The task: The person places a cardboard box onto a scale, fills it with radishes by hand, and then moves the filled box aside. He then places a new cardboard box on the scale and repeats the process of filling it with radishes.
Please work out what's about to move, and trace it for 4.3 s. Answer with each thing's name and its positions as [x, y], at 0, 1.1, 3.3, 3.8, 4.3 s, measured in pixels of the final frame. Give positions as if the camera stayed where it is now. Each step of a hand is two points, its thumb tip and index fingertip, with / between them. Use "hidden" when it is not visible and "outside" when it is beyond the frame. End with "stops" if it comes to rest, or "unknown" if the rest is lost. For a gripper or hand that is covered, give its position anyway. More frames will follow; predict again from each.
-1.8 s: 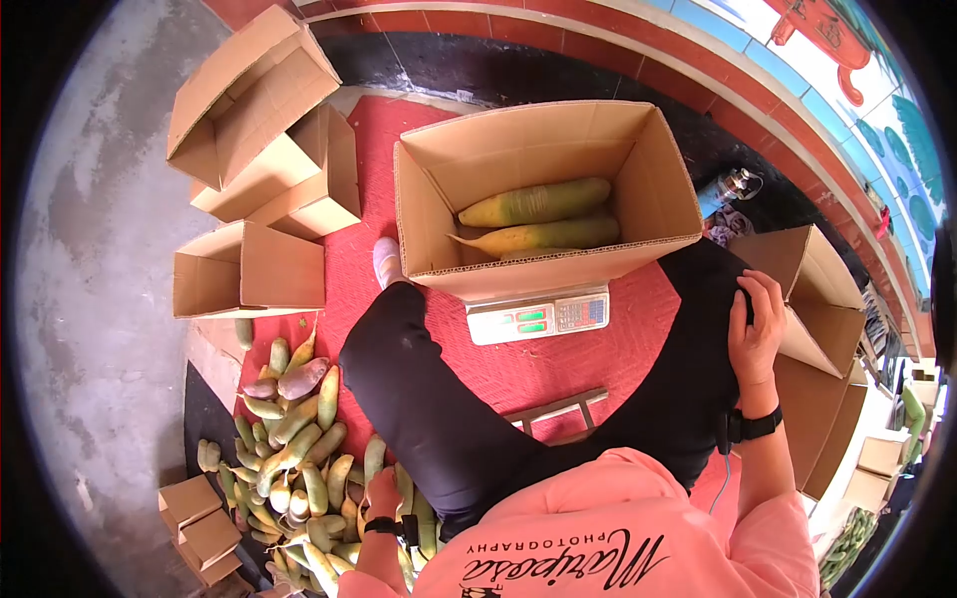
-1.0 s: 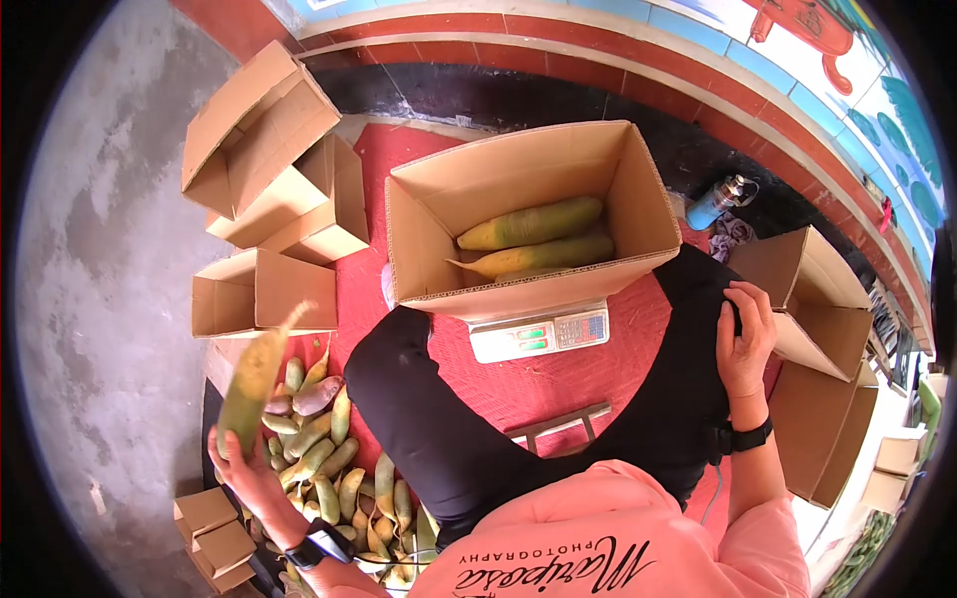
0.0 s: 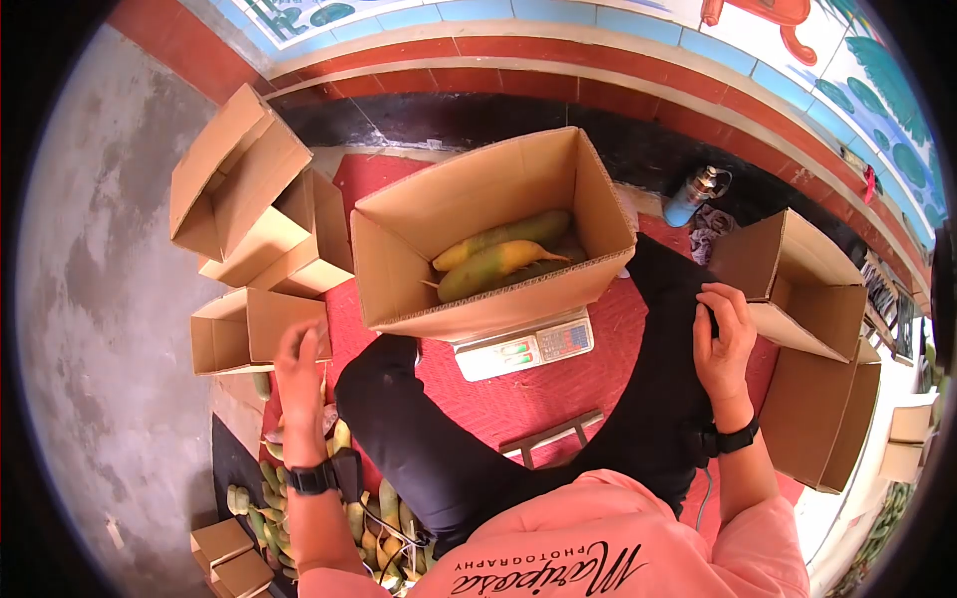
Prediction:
left hand: [315, 332]/[321, 320] [311, 388]/[304, 370] [315, 385]/[315, 370] stops

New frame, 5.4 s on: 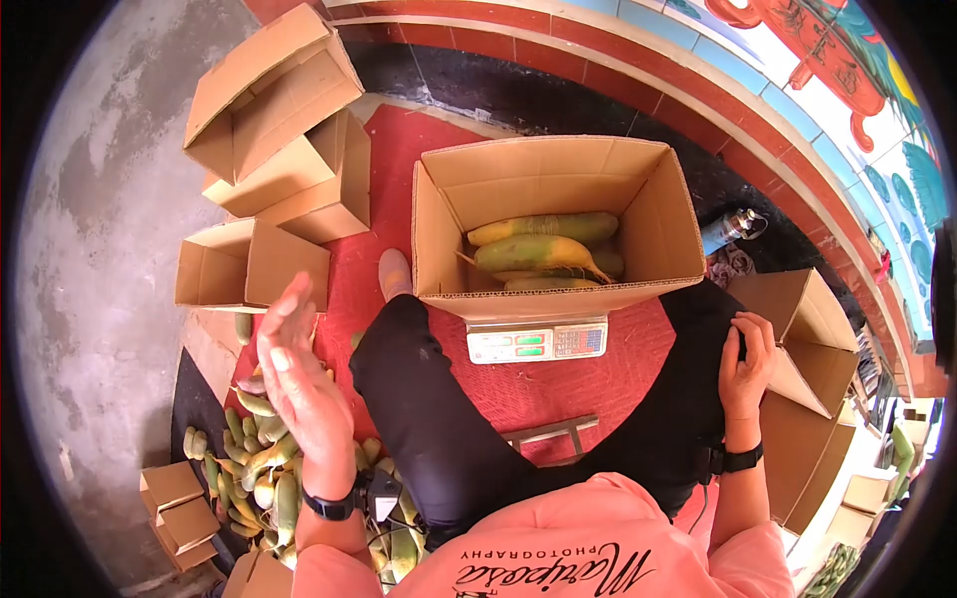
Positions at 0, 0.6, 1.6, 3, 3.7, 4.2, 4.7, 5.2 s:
large green and yellow radish: hidden hidden hidden hidden hidden hidden [327, 414] [299, 258]
left hand: [280, 339]/[295, 296] [361, 311]/[373, 280] [355, 316]/[371, 289] [376, 370]/[377, 364] [388, 407]/[384, 399] [378, 415]/[371, 406] [337, 416]/[312, 405] [206, 313]/[238, 273]

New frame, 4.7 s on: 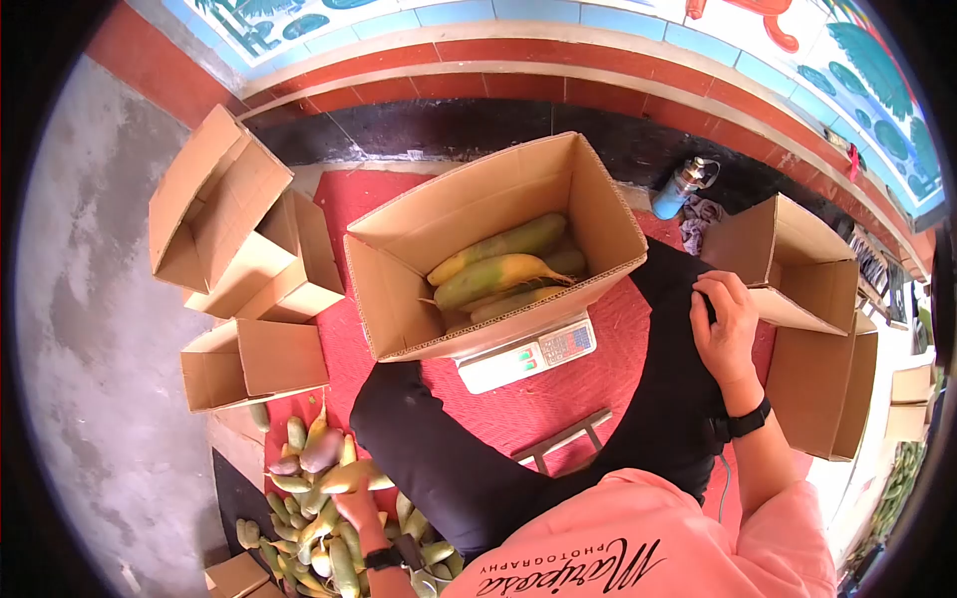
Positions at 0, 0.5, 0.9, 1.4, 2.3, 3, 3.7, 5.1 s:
large green and yellow radish: [351, 477] [264, 355] [453, 225] [500, 233] stops
left hand: [358, 477]/[333, 472] [202, 424]/[219, 384] [415, 228]/[427, 225] [330, 322]/[317, 297] [318, 430]/[329, 419] [414, 462]/[406, 456] [409, 405]/[395, 402] [360, 288]/[333, 274]
right hand: [699, 297]/[702, 289] [712, 304]/[718, 296] [712, 310]/[718, 305] [713, 302]/[718, 296] [699, 297]/[700, 291] [687, 298]/[684, 292] [676, 288]/[674, 281] [710, 307]/[715, 303]

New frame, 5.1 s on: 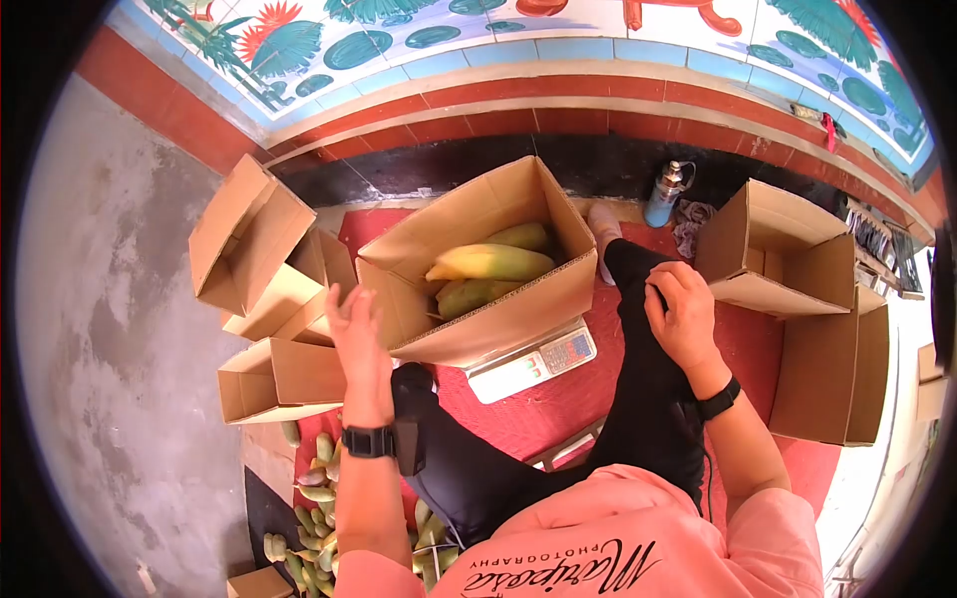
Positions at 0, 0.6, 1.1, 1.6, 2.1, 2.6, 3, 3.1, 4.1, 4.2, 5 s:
yellow-tipped green radish: [490, 263] [547, 270] stops
left hand: [361, 293]/[344, 286] [327, 361]/[326, 353] [319, 369]/[323, 359] [318, 369]/[325, 358] [319, 366]/[328, 355] [322, 361]/[331, 350] [323, 360]/[336, 350] [322, 360]/[337, 350] [321, 361]/[341, 352] [320, 361]/[340, 352] [415, 492]/[416, 490]
right hand: [654, 287]/[656, 282] [641, 286]/[643, 282] [635, 283]/[634, 279] [633, 284]/[632, 280] unknown

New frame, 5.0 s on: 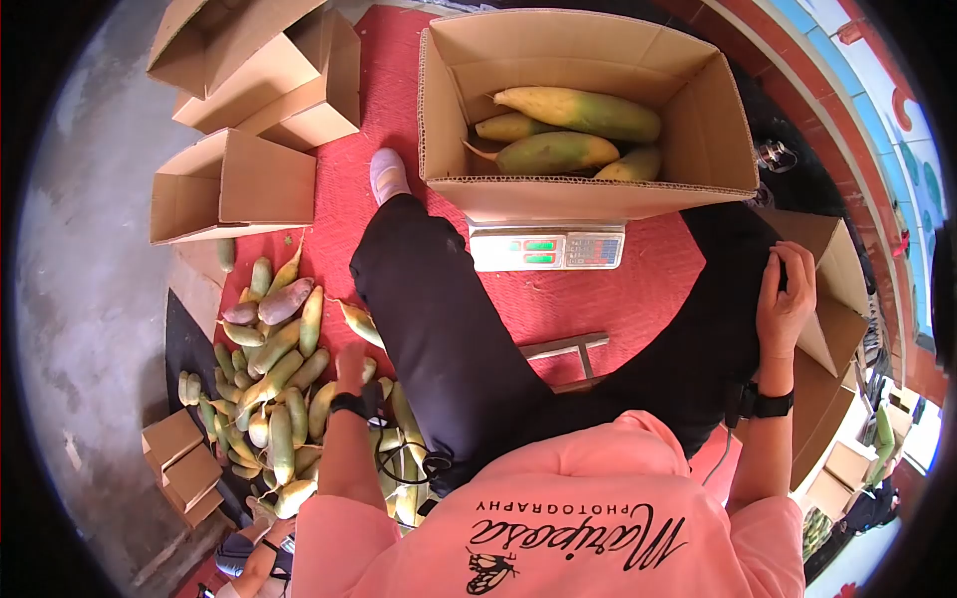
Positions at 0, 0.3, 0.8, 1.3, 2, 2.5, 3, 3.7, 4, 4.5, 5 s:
pale green radish with a thin root: hidden hidden hidden [272, 327] [568, 102] [557, 124] stops
empty cardboard box: [815, 419] [815, 419] [815, 419] [815, 419] [815, 419] [815, 419] [815, 419] [815, 419] [815, 419] [818, 421] [785, 417]
left hand: [357, 351]/[359, 348] [390, 338]/[390, 340] [387, 344]/[387, 342] [209, 357]/[224, 346] [481, 43]/[452, 44] [332, 145]/[325, 134] [300, 160]/[315, 154] [311, 156]/[328, 154] [317, 154]/[334, 154] [315, 153]/[337, 155] [327, 145]/[351, 156]
right hand: [779, 256]/[778, 251] [775, 254]/[776, 248] [773, 251]/[776, 247] [777, 261]/[783, 257] [794, 276]/[800, 275] [786, 268]/[792, 265] [784, 267]/[790, 265] [785, 269]/[790, 267] [793, 275]/[799, 273] [833, 406]/[849, 405] [796, 392]/[791, 397]

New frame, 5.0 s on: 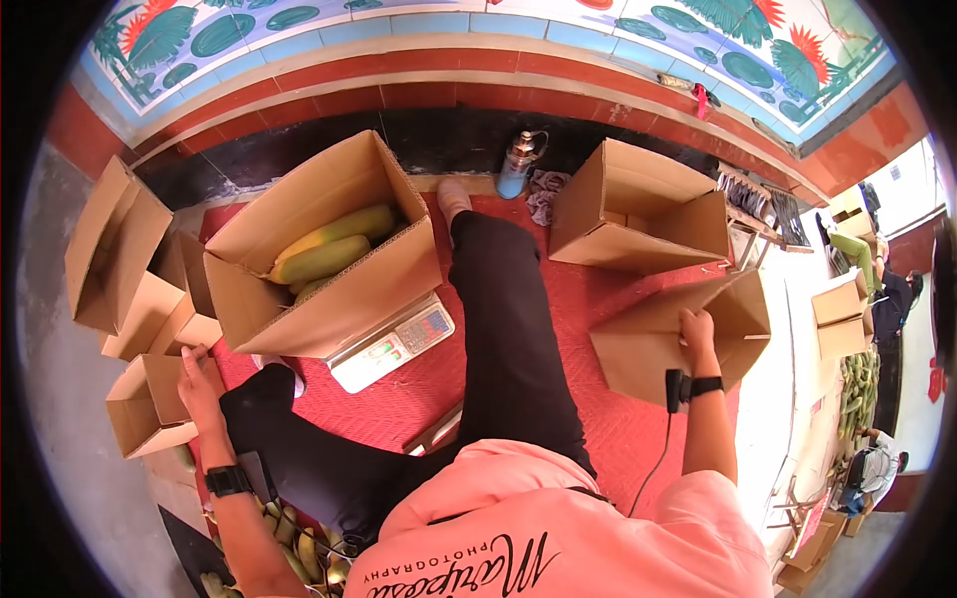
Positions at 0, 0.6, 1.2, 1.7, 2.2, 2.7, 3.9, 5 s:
empty cardboard box: [680, 341] [646, 298] [637, 319] [637, 319] [637, 319] [637, 319] hidden hidden
empty cardboard box: [640, 209] [640, 209] [628, 208] [624, 213] [623, 220] [624, 214] outside [286, 35]
left hand: [182, 350]/[203, 350] [179, 358]/[199, 356] [186, 356]/[205, 358] [186, 356]/[204, 358] [187, 353]/[207, 356] [187, 354]/[206, 356] [172, 385]/[189, 380] [169, 421]/[168, 418]
right hand: [683, 311]/[683, 318] [644, 251]/[646, 240] [617, 235]/[627, 226] [631, 256]/[633, 245] [650, 261]/[670, 254] [639, 242]/[645, 248] [800, 293]/[795, 255] [515, 164]/[490, 135]

